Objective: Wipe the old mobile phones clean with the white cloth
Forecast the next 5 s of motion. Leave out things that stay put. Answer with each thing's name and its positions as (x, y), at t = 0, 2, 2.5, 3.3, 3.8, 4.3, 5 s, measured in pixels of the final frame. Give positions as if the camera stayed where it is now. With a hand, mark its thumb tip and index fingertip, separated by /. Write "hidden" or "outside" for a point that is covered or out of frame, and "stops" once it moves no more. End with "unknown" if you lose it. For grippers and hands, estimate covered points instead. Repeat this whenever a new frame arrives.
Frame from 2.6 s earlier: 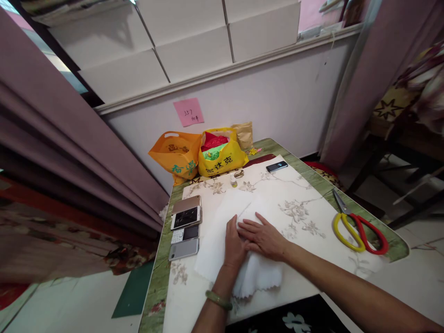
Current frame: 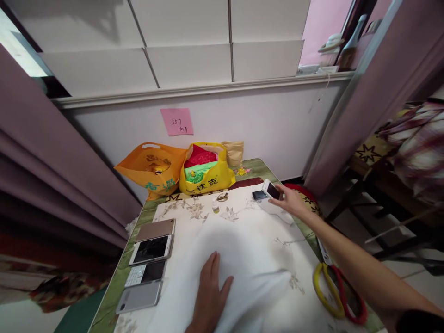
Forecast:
white keypad phone: (146, 273) (146, 273) (153, 277) (228, 258) stops
silver smartphone: (139, 297) (139, 297) (139, 297) (139, 297) (143, 304) (151, 278) (150, 275)
left hand: (226, 276)/(221, 255) (141, 299)/(101, 300) (164, 277)/(124, 273) (241, 275)/(218, 245) (134, 322)/(130, 295) (144, 292)/(134, 280) (220, 272)/(231, 245)

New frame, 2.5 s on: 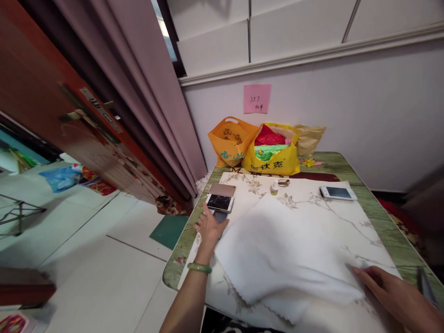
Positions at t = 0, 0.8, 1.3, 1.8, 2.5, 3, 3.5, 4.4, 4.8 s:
white cloth: (277, 259) (277, 259) (277, 259) (277, 259) (277, 259) (280, 256) (267, 258) stops
white keypad phone: (218, 216) (278, 231) (276, 232) (276, 232) (277, 230) (269, 225) (262, 220) stops
silver smartphone: (211, 227) (211, 227) (211, 229) (217, 216) stops
small spray bottle: (274, 188) (274, 188) (274, 188) (274, 188) (274, 188) (274, 188) (274, 188) (294, 215) (286, 225)
left hand: (226, 220)/(203, 204) (292, 250)/(273, 216) (206, 236)/(205, 220) (212, 222)/(207, 212) (271, 237)/(286, 222) (274, 237)/(267, 223) (265, 221)/(264, 214) (257, 216)/(263, 211) (257, 215)/(264, 211)

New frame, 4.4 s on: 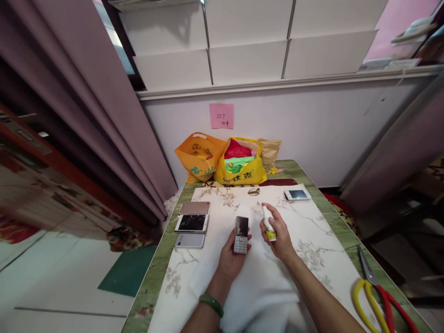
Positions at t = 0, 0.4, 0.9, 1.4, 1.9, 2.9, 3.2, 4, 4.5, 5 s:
white keypad phone: (241, 235) (242, 234) (242, 234) (243, 235) (241, 232) (243, 232) (241, 232) (247, 230) stops
small spray bottle: (268, 225) (263, 236) (258, 234) (256, 234) (254, 234) (254, 227) (255, 232) (268, 232) (257, 237) (267, 225)
left hand: (235, 232)/(240, 226) (235, 232)/(242, 226) (236, 232)/(244, 226) (236, 231)/(243, 225) (236, 232)/(242, 227) (237, 233)/(246, 230) (236, 232)/(245, 230) (252, 241)/(238, 223) (247, 241)/(233, 222) (244, 242)/(232, 222)
right hand: (269, 219)/(263, 205) (257, 237)/(254, 223) (255, 235)/(252, 221) (254, 236)/(250, 222) (254, 238)/(249, 225) (253, 229)/(249, 217) (253, 234)/(249, 222) (266, 234)/(262, 220) (257, 240)/(251, 227) (266, 226)/(263, 216)

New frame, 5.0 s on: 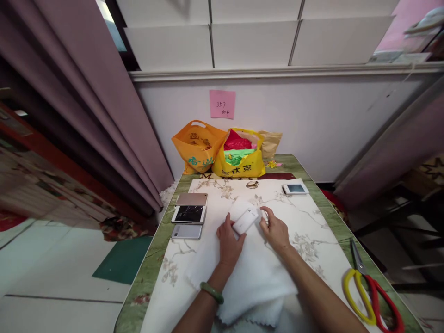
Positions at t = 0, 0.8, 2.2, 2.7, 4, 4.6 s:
small spray bottle: (264, 217) (262, 224) stops
right hand: (264, 219)/(261, 209) (261, 223)/(262, 208) (256, 228)/(258, 214) stops

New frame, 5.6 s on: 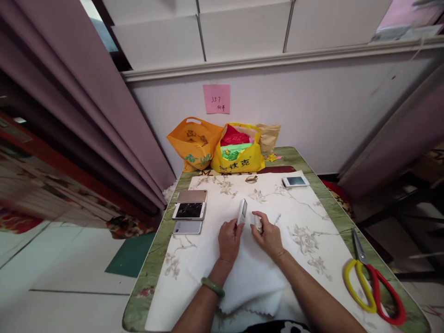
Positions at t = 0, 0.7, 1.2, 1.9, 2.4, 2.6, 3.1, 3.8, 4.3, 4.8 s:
white cloth: (247, 260) (247, 260) (247, 260) (247, 260) (240, 266) (240, 268) (242, 280) (235, 281) (235, 282) (240, 281)
white keypad phone: (241, 215) (239, 213) (239, 218) (239, 219) (239, 227) (240, 227) (243, 239) (239, 229) (239, 227) (241, 239)
small spray bottle: (257, 223) (257, 220) (262, 192) (250, 184) stops
left hand: (241, 225)/(241, 224) (239, 223)/(236, 220) (243, 226)/(241, 216) (235, 217)/(241, 213) (233, 221)/(243, 221) (232, 221)/(245, 221) (241, 227)/(250, 221) (233, 227)/(245, 231) (235, 227)/(245, 225) (239, 228)/(246, 221)
right hand: (254, 225)/(254, 214) (254, 224)/(254, 211) (261, 193)/(264, 189) (258, 190)/(259, 186) (273, 240)/(274, 241) (288, 224)/(290, 227) (261, 225)/(258, 219) (236, 279)/(232, 249) (237, 266)/(239, 236) (239, 241)/(241, 219)

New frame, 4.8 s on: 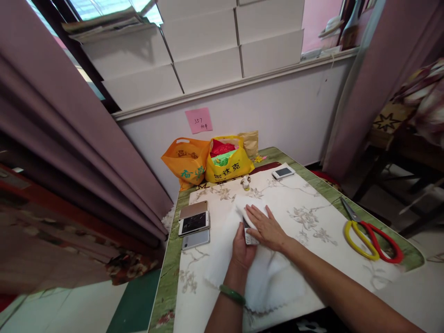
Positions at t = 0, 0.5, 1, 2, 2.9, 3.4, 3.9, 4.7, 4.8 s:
white cloth: (255, 259) (255, 257) (252, 257) (256, 259) (259, 260) (258, 256) (248, 243) (248, 232) (248, 234)
white keypad phone: (249, 231) (247, 226) (245, 220) (251, 226) (248, 231) (247, 217) (256, 218) (270, 221) (269, 220)
right hand: (248, 232)/(244, 212) (247, 243)/(238, 222) (252, 261)/(244, 233) (266, 224)/(264, 222) (267, 216)/(263, 209) (243, 240)/(234, 225) (253, 219)/(249, 204) (277, 198)/(271, 211) (274, 198)/(269, 209)

